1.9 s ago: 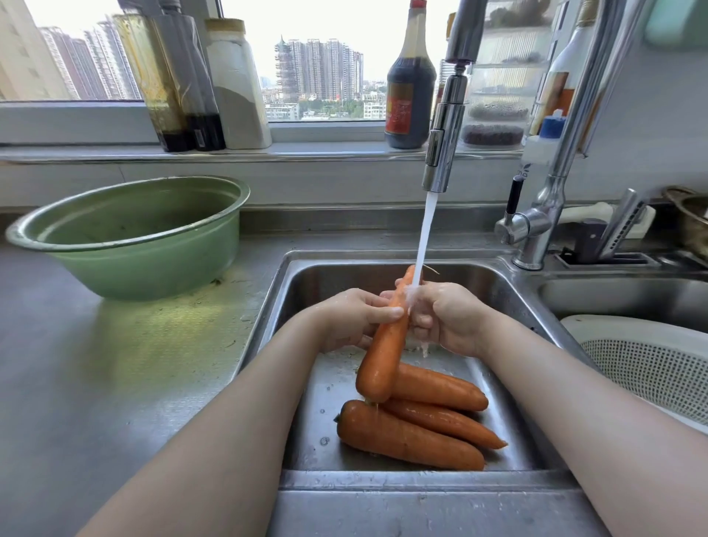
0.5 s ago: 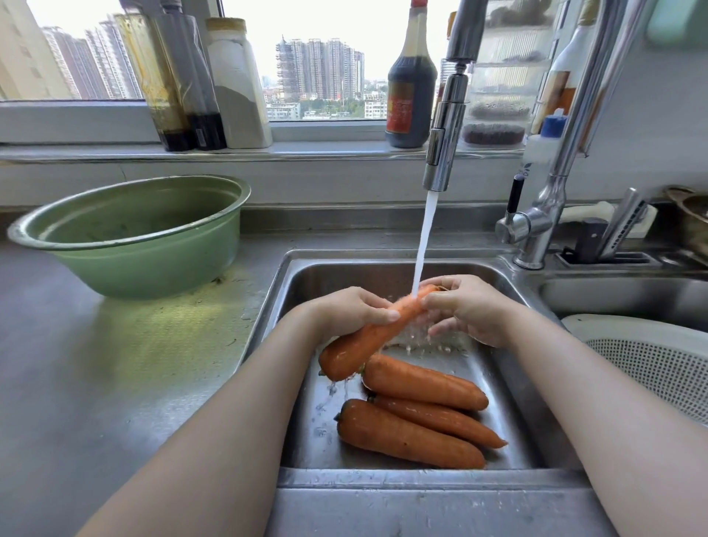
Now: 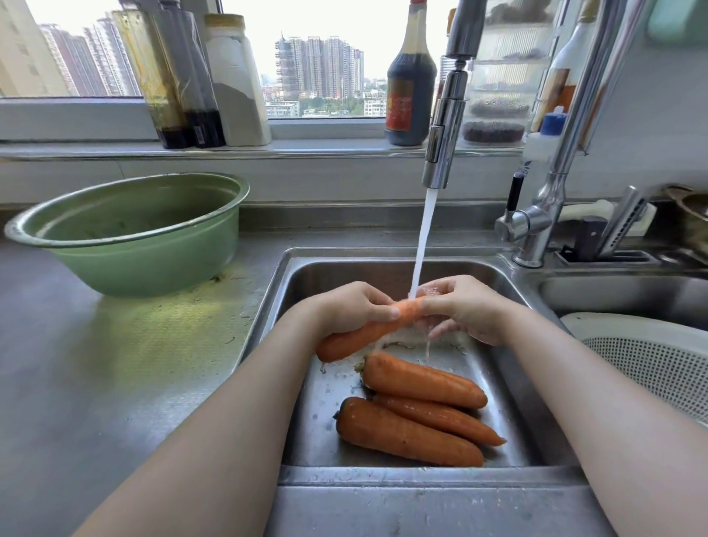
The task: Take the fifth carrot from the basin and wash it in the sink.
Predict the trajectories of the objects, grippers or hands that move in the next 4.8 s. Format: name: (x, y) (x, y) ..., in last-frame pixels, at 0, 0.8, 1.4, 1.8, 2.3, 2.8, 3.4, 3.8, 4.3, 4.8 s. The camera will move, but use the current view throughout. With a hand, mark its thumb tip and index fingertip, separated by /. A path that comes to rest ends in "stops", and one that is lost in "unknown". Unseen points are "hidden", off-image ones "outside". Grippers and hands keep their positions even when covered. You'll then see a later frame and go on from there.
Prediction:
orange carrot: (373, 329) (376, 326) (377, 324) (384, 313) (382, 319) (385, 318) (387, 314) (379, 329) (383, 322) (384, 313)
left hand: (400, 309)/(404, 312) (398, 302)/(403, 318) (398, 335)/(390, 312) (397, 317)/(398, 314) (402, 317)/(399, 313) (399, 325)/(398, 315) (397, 317)/(401, 312) (408, 314)/(402, 322) (396, 344)/(397, 306) (393, 328)/(395, 307)
right hand: (404, 313)/(410, 311) (414, 314)/(408, 307) (409, 310)/(411, 301) (400, 313)/(400, 303) (416, 306)/(409, 304) (409, 309)/(407, 310) (414, 313)/(407, 305) (431, 298)/(415, 297) (409, 304)/(412, 299) (435, 290)/(416, 291)

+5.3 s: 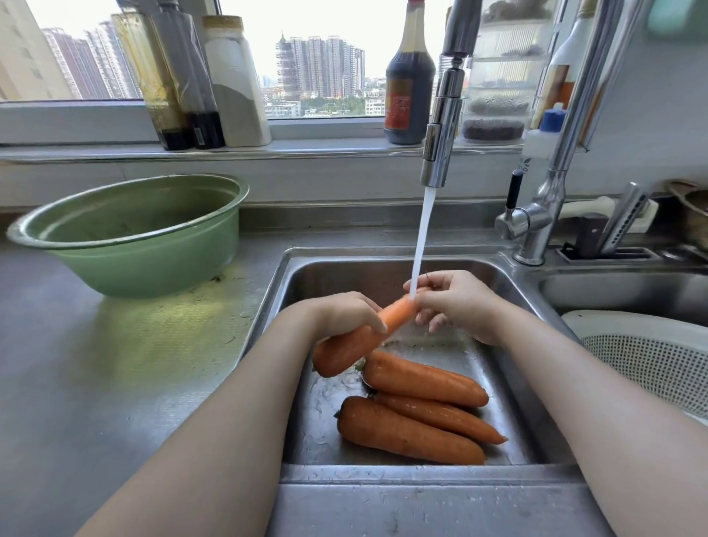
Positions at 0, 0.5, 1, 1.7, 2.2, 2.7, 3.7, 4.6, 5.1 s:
orange carrot: (370, 334) (383, 333) (406, 321) (406, 290) (400, 297) (402, 294) (374, 297) (404, 349) (369, 336)
left hand: (383, 328)/(389, 328) (393, 310)/(401, 328) (408, 306)/(425, 317) (409, 298)/(419, 281) (390, 277)/(391, 272) (390, 267)/(396, 270) (367, 280)/(361, 294) (427, 299)/(423, 310) (405, 296)/(409, 313)
right hand: (413, 306)/(407, 295) (400, 295)/(400, 289) (431, 275)/(413, 286) (411, 290)/(390, 302) (411, 278)/(393, 306) (417, 282)/(404, 290) (407, 292)/(394, 297) (426, 306)/(399, 292) (410, 273)/(401, 283)

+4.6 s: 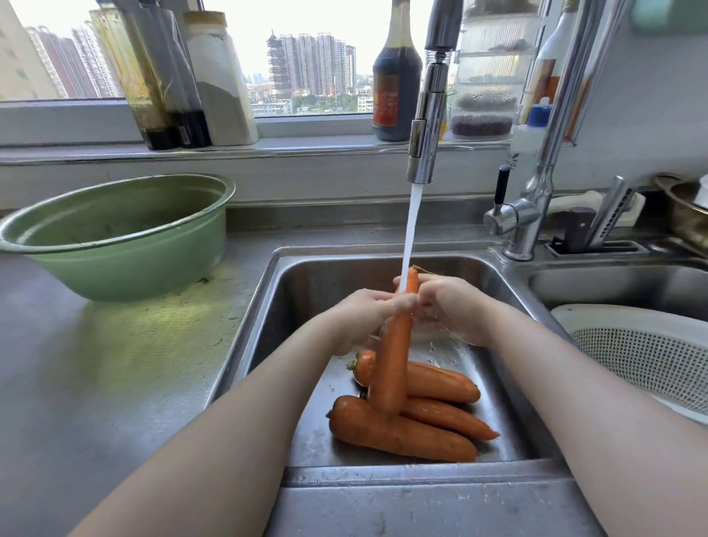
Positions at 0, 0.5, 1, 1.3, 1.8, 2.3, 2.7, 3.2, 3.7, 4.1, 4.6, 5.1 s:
orange carrot: (395, 347) (359, 334) (359, 334) (355, 337) (348, 341) (347, 340) (358, 343) (354, 348) (362, 342) (360, 347) (351, 344) (354, 344)
left hand: (417, 297)/(414, 307) (395, 294)/(400, 311) (398, 296)/(405, 301) (402, 287)/(407, 304) (397, 291)/(392, 307) (385, 278)/(396, 313) (389, 274)/(403, 305) (392, 279)/(403, 303) (387, 271)/(401, 298) (390, 279)/(403, 305) (388, 281)/(394, 308) (387, 273)/(397, 301)
right hand: (416, 304)/(389, 290) (399, 270)/(391, 281) (402, 264)/(409, 303) (403, 279)/(395, 282) (398, 288)/(391, 292) (395, 285)/(388, 292) (403, 280)/(394, 289) (394, 291)/(387, 302) (403, 278)/(387, 291) (402, 287)/(391, 301) (400, 292)/(395, 301) (399, 285)/(396, 298)

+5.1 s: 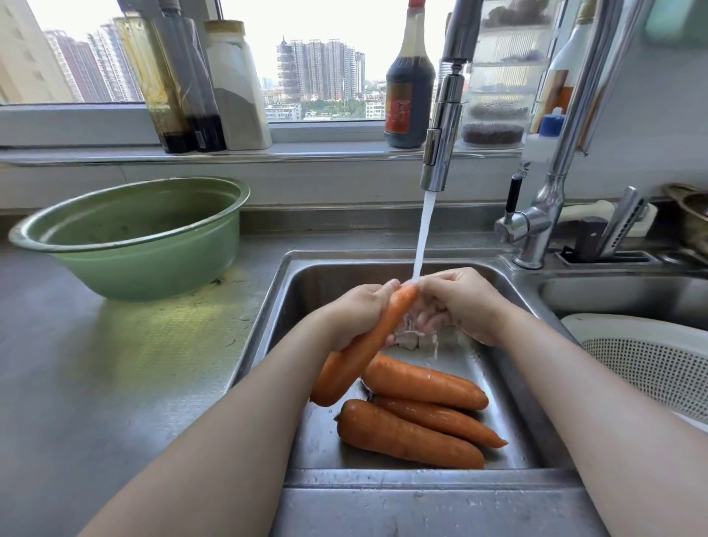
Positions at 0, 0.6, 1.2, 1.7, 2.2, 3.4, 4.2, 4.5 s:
orange carrot: (363, 348) (368, 351) (376, 350) (407, 336) (444, 332) (453, 333) stops
left hand: (397, 278)/(406, 307) (399, 276)/(410, 315) (400, 274)/(414, 312) (396, 249)/(427, 295) (414, 295)/(417, 276) (412, 289)/(423, 284) (397, 299)/(415, 293) (400, 289)/(415, 285)
right hand: (410, 291)/(406, 303) (404, 296)/(400, 303) (412, 281)/(406, 299) (412, 301)/(412, 319) (407, 347)/(419, 333) (426, 349)/(422, 334) (427, 352)/(428, 333) (423, 345)/(430, 334)

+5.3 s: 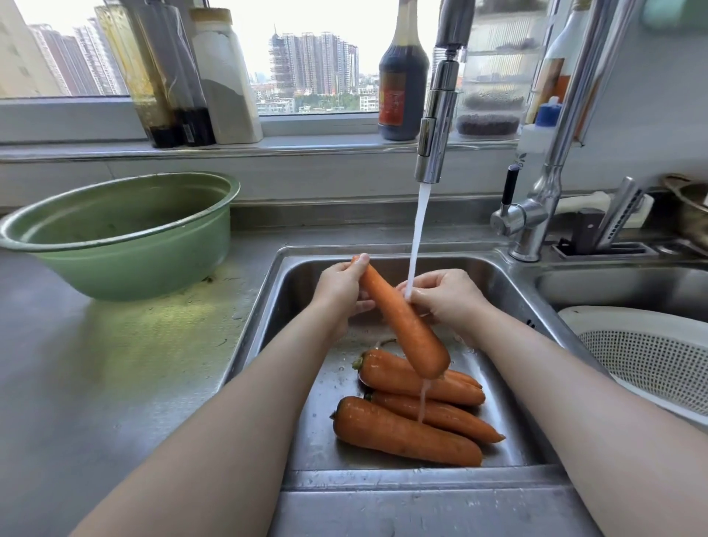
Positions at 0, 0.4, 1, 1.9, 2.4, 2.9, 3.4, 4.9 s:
orange carrot: (402, 318) (380, 307) (377, 288) (398, 294) (388, 302) (367, 319) (392, 315) (412, 296)
left hand: (363, 255)/(367, 266) (334, 258)/(347, 255) (370, 260)/(353, 284) (393, 267)/(394, 296) (411, 307)/(396, 310) (373, 280)/(385, 330) (400, 277)/(415, 317) (416, 263)/(412, 320)
right hand: (400, 294)/(396, 294) (400, 311)/(384, 313) (416, 267)/(403, 281) (431, 245)/(406, 263) (436, 250)/(408, 272) (400, 260)/(388, 270) (414, 253)/(414, 262) (428, 251)/(435, 271)

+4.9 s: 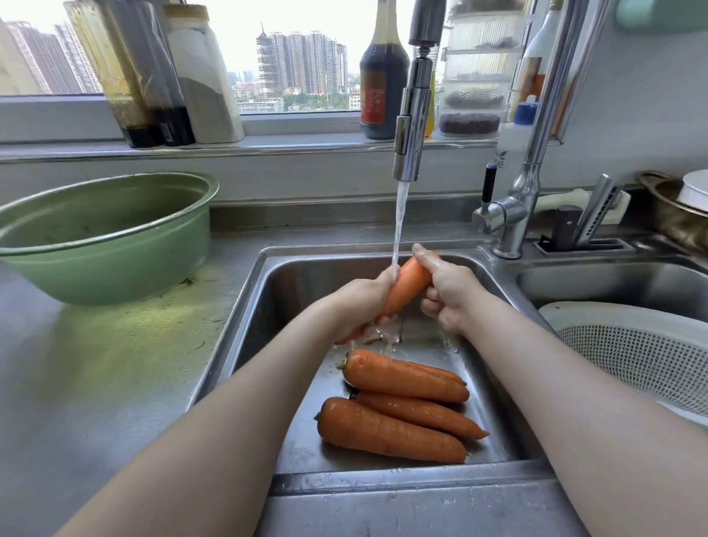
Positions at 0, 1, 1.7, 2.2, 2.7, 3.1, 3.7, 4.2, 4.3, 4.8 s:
orange carrot: (395, 295) (409, 303) (416, 318) (404, 323) (370, 288) (360, 279) (347, 277) (344, 282) (349, 280) (399, 309)
left hand: (397, 261)/(395, 318) (377, 281)/(390, 277) (375, 265)/(397, 260) (379, 245)/(380, 246) (341, 253)/(352, 249) (347, 257)/(352, 262) (337, 252)/(331, 268) (334, 258)/(331, 279) (338, 259)/(342, 277) (409, 292)/(394, 272)
right hand: (411, 249)/(417, 269) (421, 291)/(424, 309) (385, 299)/(382, 303) (377, 329)/(371, 310) (375, 271)/(369, 301) (376, 270)/(365, 275) (379, 260)/(363, 262) (375, 265)/(359, 265) (390, 261)/(370, 266) (390, 335)/(381, 327)

